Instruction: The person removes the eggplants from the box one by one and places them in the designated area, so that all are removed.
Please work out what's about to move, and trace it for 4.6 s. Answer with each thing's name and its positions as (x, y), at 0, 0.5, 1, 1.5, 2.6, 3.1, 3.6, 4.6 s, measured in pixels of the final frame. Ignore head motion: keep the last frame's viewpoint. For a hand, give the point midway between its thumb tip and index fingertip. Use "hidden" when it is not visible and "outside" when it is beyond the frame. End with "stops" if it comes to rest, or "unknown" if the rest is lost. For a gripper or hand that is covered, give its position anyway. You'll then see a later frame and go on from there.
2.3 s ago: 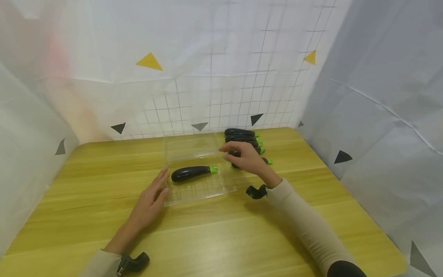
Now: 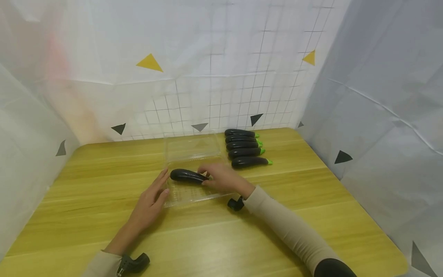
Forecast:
dark purple eggplant with green stem: (191, 176) (191, 176) (190, 173) (189, 172) (193, 166) (195, 163) (198, 163) (214, 161)
right hand: (204, 179) (204, 178) (204, 175) (203, 173) (208, 168) (211, 166) (214, 165) (230, 164)

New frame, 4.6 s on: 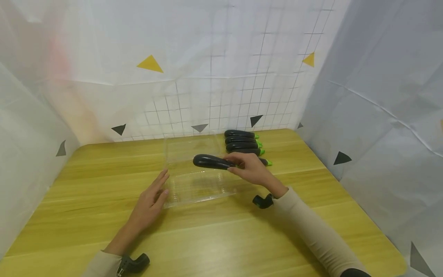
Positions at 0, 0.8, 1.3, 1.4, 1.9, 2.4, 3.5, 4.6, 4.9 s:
dark purple eggplant with green stem: (214, 162) (221, 162) (228, 161) (229, 161) (234, 159) (240, 158) (249, 163) (253, 170) (253, 171)
right hand: (230, 165) (237, 165) (244, 164) (245, 163) (250, 162) (256, 160) (264, 163) (266, 169) (265, 170)

